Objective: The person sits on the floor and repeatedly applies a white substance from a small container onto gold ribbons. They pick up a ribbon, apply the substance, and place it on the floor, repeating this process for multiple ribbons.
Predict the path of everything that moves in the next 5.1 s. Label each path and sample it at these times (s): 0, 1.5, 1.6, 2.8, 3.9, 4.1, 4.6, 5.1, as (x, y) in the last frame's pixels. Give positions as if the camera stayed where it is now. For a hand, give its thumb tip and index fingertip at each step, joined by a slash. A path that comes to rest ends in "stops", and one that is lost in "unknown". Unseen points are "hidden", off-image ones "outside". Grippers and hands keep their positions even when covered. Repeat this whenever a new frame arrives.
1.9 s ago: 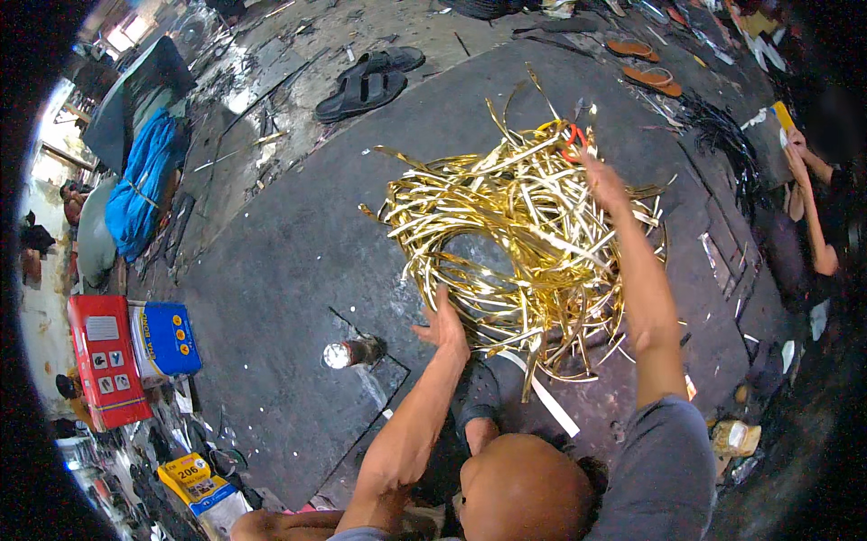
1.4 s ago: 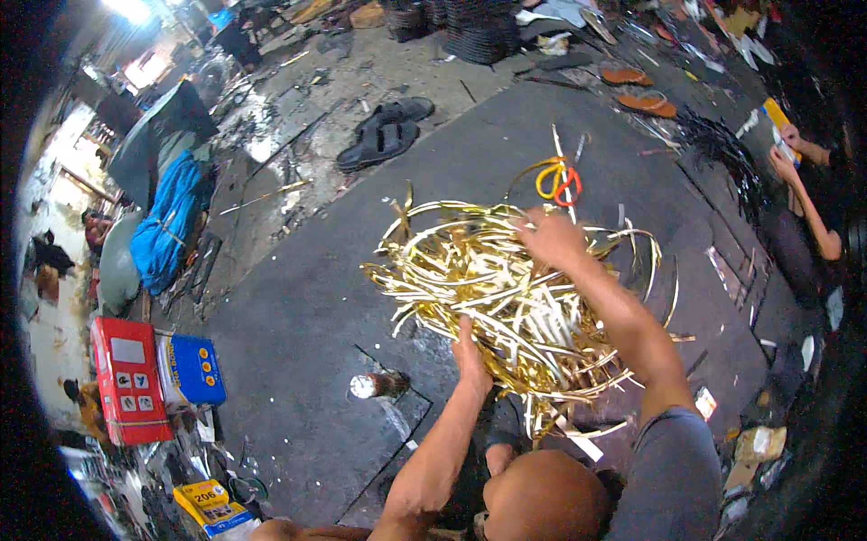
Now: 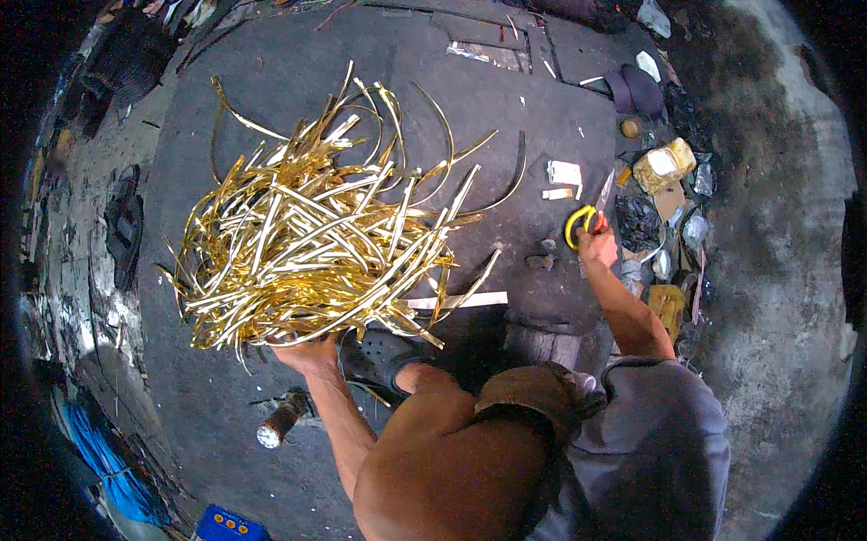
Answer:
bundle of gold ribbons: (312, 243) (250, 292) (231, 289) (389, 502) (380, 522) stops
single gold ribbon: hidden hidden hidden (253, 398) (320, 310) (320, 306) (353, 493) (316, 516)
left hand: (261, 329)/(280, 299) (258, 335)/(245, 316) (235, 341)/(221, 322) (431, 514)/(386, 532) (423, 494)/(392, 502) (431, 495)/(403, 502) outside outside
right hand: (577, 227)/(600, 227) (222, 281)/(238, 281) (194, 284)/(211, 284) (327, 379)/(324, 359) (418, 294)/(405, 263) (410, 279)/(398, 263) outside/(329, 524) (342, 320)/(348, 296)

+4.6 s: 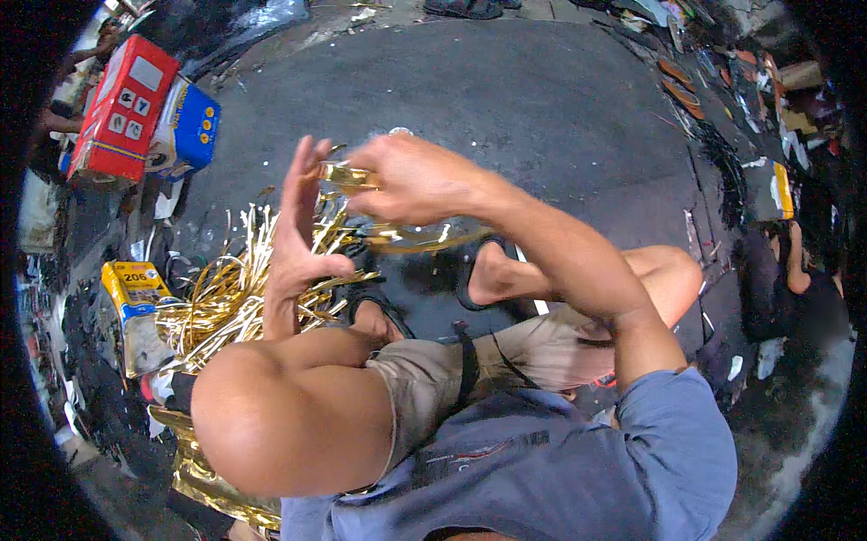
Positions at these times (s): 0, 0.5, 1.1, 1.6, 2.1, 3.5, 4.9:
single gold ribbon: (379, 223) (266, 210) hidden hidden hidden hidden hidden
white-backed gold strip: (536, 300) (536, 300) hidden hidden hidden (81, 83) (78, 123)
left hand: (356, 269)/(308, 146) (240, 320)/(210, 294) (369, 280)/(357, 271) (369, 272)/(360, 263) (374, 235)/(360, 205) (95, 251)/(98, 260) (130, 68)/(122, 68)
right hand: (358, 203)/(372, 187) (499, 197)/(515, 199) (516, 217)/(515, 210) (498, 216)/(497, 206) (402, 238)/(393, 217) outside (128, 62)/(127, 65)

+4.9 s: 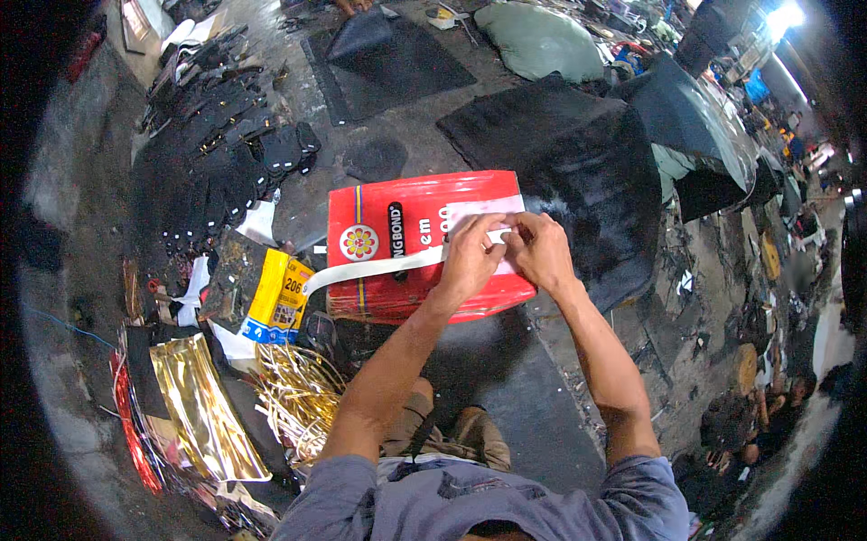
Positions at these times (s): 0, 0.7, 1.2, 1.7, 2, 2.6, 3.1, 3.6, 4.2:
white-backed gold strip: (400, 262) (399, 253) (390, 247) (387, 249) (398, 249) (409, 251) (414, 248) (407, 253) (412, 259)
left hand: (503, 246)/(503, 223) (490, 246)/(491, 237) (487, 242)/(486, 234) (487, 236)/(484, 234) (496, 237)/(492, 237) (519, 241)/(517, 239) (525, 237)/(524, 235) (520, 241)/(521, 239) (519, 239)/(520, 238)
right hand: (512, 237)/(510, 227) (507, 250)/(510, 242) (494, 244)/(498, 240) (497, 233)/(502, 224) (517, 228)/(526, 228) (531, 231)/(531, 246) (544, 203)/(539, 224) (528, 220)/(525, 236) (517, 238)/(515, 252)

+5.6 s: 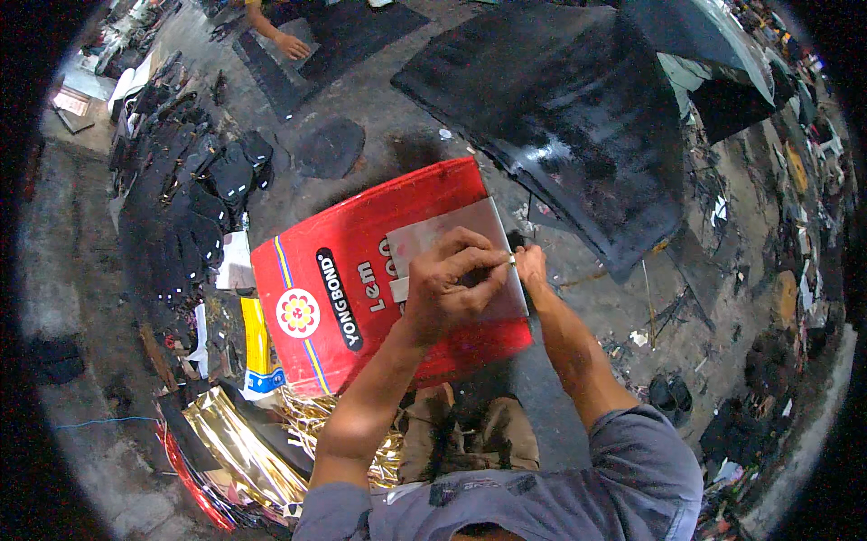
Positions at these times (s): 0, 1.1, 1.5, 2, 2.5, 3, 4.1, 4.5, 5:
white-backed gold strip: (509, 258) (518, 257) (516, 263) (514, 250) (600, 280) (567, 540) hidden hidden hidden
left hand: (502, 265)/(502, 255) (500, 266)/(503, 252) (493, 278)/(508, 258) (502, 297)/(505, 260) (509, 287)/(511, 240) (533, 530)/(532, 525) (380, 432)/(382, 419) (412, 442)/(427, 437) (419, 470)/(423, 460)

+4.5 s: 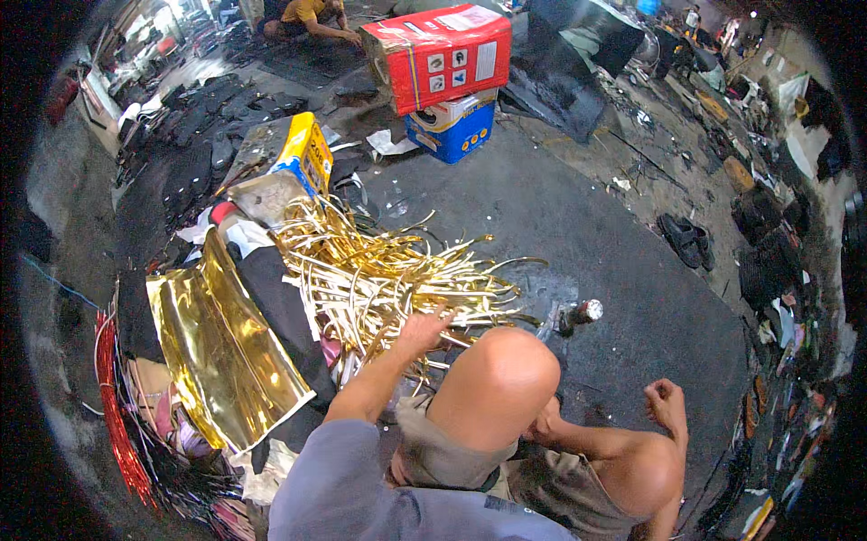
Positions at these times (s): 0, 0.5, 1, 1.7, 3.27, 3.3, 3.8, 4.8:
small white-topped glue container: (584, 312) (584, 312) (577, 316) (586, 322) (565, 328) stops
single gold ribbon: hidden hidden (524, 302) (531, 308) (541, 332) (545, 333) (570, 335) (698, 309)
left hand: (443, 333)/(461, 310) (463, 346)/(465, 331) (506, 292)/(511, 292) (525, 313)/(526, 311) (541, 328)/(543, 323) (543, 328)/(547, 320) (568, 332)/(577, 311) (567, 334)/(579, 315)
right hand: (650, 389)/(652, 393) (617, 372)/(628, 361) (553, 321)/(573, 307) (572, 323)/(583, 324) (557, 328)/(582, 319) (558, 330)/(582, 320) (572, 336)/(580, 329) (761, 330)/(762, 315)

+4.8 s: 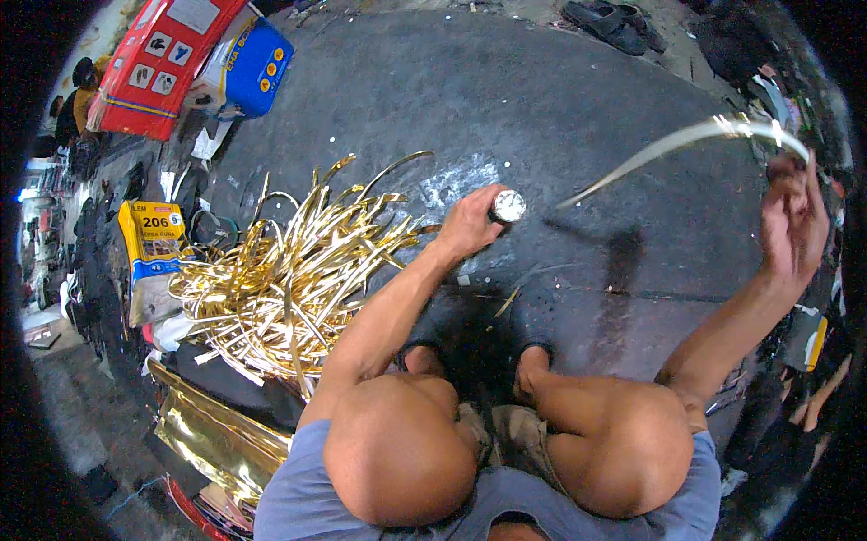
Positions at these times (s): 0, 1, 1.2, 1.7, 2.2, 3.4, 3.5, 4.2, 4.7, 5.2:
small white-topped glue container: (507, 207) (493, 213) (491, 210) (544, 186) (557, 197) (504, 207) (498, 206) (508, 207) (506, 207) (486, 213)
single gold ribbon: (684, 137) (658, 150) stops
single gold ribbon: hidden (401, 163) (457, 189) (467, 199) (484, 221) (432, 226) (425, 227) (546, 197) (682, 51) (679, 75)
left hand: (506, 224)/(510, 193) (397, 167)/(373, 177) (447, 196)/(427, 194) (465, 210)/(471, 194) (471, 224)/(478, 209) (505, 220)/(506, 184) (506, 221)/(504, 186) (507, 219)/(506, 187) (506, 230)/(511, 184) (343, 182)/(339, 177)
right hand: (795, 165)/(788, 135) (576, 239)/(585, 227) (497, 239)/(517, 201) (528, 194)/(550, 179) (537, 204)/(569, 192) (505, 226)/(523, 195) (513, 224)/(526, 197) (603, 183)/(615, 185) (808, 125)/(798, 86) (709, 139)/(717, 146)

